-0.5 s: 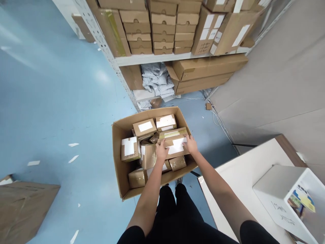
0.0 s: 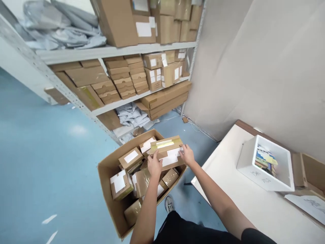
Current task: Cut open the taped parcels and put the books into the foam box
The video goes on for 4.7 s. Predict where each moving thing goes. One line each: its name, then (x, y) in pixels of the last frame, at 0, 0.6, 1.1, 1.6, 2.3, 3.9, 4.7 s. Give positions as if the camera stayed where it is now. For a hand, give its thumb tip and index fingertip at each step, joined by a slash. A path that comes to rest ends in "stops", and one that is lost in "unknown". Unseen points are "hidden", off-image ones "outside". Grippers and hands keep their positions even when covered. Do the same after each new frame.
small taped cardboard parcel: (167, 152) (242, 184) (247, 189) (259, 197) (265, 205) (268, 212) (272, 213)
left hand: (161, 159)/(157, 151) (227, 184)/(227, 174) (248, 204)/(233, 181) (250, 204)/(249, 181) (254, 209)/(261, 190) (263, 224)/(267, 197) (263, 222)/(266, 197)
right hand: (181, 151)/(180, 146) (252, 207)/(251, 197) (260, 213)/(257, 199) (263, 220)/(265, 210) outside unknown

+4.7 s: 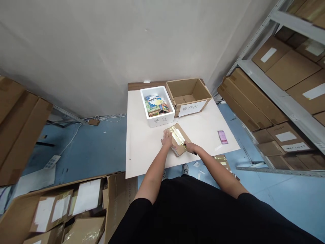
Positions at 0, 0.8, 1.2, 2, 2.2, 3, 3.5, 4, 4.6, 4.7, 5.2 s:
black and yellow utility knife: (190, 148) (195, 137) (190, 129) (195, 139) (195, 139) (202, 144) (193, 142) (184, 130) (189, 127) (194, 131) (196, 142)
left hand: (177, 150)/(172, 132) (183, 149)/(171, 137) (184, 148)/(176, 140) (183, 149)/(180, 137) (183, 149)/(180, 137) (183, 149)/(180, 138) (172, 136)/(168, 130) (171, 148)/(172, 141) (188, 149)/(179, 138) stops
right hand: (185, 151)/(184, 145) (188, 142)/(195, 133) (187, 132)/(190, 126) (192, 136)/(190, 135) (192, 135)/(190, 135) (195, 143)/(196, 142) (186, 139)/(192, 137) (179, 132)/(183, 128) (185, 129)/(188, 126) (190, 129)/(191, 130) (191, 138)/(193, 141)

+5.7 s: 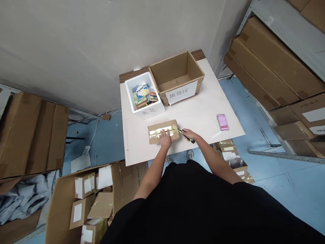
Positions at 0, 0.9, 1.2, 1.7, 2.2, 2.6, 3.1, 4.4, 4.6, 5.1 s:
small taped cardboard parcel: (164, 132) (173, 135) (167, 136) (155, 138) (150, 135) (155, 133) (156, 133) (161, 129) (166, 130) (165, 130)
black and yellow utility knife: (187, 136) (184, 122) (180, 135) (167, 139) (158, 138) (157, 131) (155, 127) (179, 125) (181, 123) (186, 131)
left hand: (176, 138)/(167, 129) (169, 140)/(167, 139) (162, 140)/(162, 139) (150, 143)/(150, 137) (149, 141)/(143, 135) (155, 143)/(151, 127) (160, 142)/(153, 127) (166, 138)/(158, 131) (171, 140)/(166, 134) (170, 138)/(166, 131)
right hand: (179, 133)/(182, 134) (179, 121)/(183, 121) (177, 128)/(178, 130) (164, 132)/(166, 135) (152, 131)/(155, 134) (151, 127)/(153, 128) (151, 127)/(153, 125) (172, 129)/(178, 123) (176, 123)/(180, 119) (179, 126)/(182, 128)

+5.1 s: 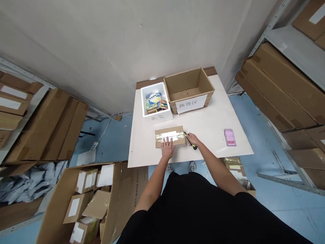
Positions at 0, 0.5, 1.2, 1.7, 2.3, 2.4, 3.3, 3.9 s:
small taped cardboard parcel: (170, 137) (170, 136) (172, 138) (174, 139) (178, 137) stops
black and yellow utility knife: (191, 141) (194, 144) (187, 126) (186, 141) (199, 126) (202, 134) (200, 146) (207, 147)
left hand: (174, 145)/(171, 138) (174, 144)/(171, 138) (166, 144)/(163, 139) (167, 151)/(177, 139) (187, 149)/(182, 138) (184, 147)/(180, 138) (187, 147)/(184, 134) (187, 146)/(183, 134)
right hand: (185, 135)/(187, 137) (186, 140)/(189, 142) (179, 128)/(187, 126) (179, 141)/(185, 138) (194, 128)/(197, 126) (199, 133)/(200, 133) (195, 138)/(196, 140) (204, 141)/(204, 143)

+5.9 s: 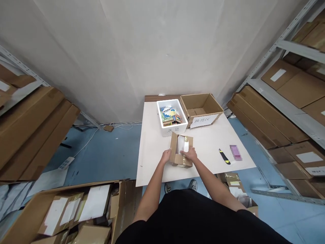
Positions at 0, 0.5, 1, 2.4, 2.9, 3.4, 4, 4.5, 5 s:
small taped cardboard parcel: (182, 150) (180, 151) (181, 155) (160, 153) stops
white illustrated book: hidden (177, 146) (178, 149) (188, 149) (190, 151) (188, 151) (188, 152) (190, 152) (198, 139)
translucent wrapping sheet: hidden (177, 146) (178, 149) (188, 148) (196, 150) (195, 150) (190, 150) stops
left hand: (173, 147)/(174, 153) (172, 156)/(173, 149) (177, 170)/(178, 166) (153, 168)/(154, 167) (191, 162)/(192, 155) (195, 155)/(195, 155) (179, 156)/(178, 151) (185, 157)/(184, 154) (191, 146)/(188, 135)
right hand: (183, 151)/(189, 146) (193, 150)/(192, 149) (190, 156)/(187, 151) (194, 151)/(197, 146) (198, 155)/(201, 151) (200, 158)/(198, 151) (199, 161)/(194, 153) (196, 161)/(193, 152) (206, 142)/(204, 138)

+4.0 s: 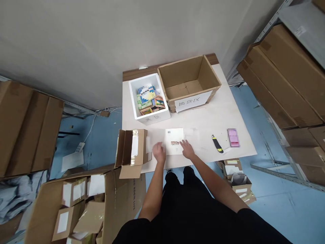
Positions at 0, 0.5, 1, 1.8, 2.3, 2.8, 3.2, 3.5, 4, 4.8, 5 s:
white illustrated book: (175, 141) (176, 141) (177, 134) (174, 116) (181, 115) (182, 112) (176, 110) (160, 106) (148, 106) (139, 97) (139, 97)
left hand: (162, 149)/(161, 142) (170, 148)/(170, 143) (162, 146)/(163, 131) (178, 142)/(169, 118) (174, 142)/(165, 116) (169, 137)/(162, 111) (194, 139)/(181, 114) (165, 132)/(155, 111) (131, 126)/(132, 108) (119, 100)/(110, 89) (131, 113)/(125, 102)
right hand: (185, 152)/(181, 142) (182, 151)/(181, 141) (185, 139)/(187, 130) (180, 136)/(176, 119) (195, 119)/(199, 103) (206, 130)/(199, 111) (190, 132)/(181, 114) (173, 123)/(168, 108) (158, 115)/(159, 105) (152, 88)/(159, 80) (163, 109)/(168, 101)

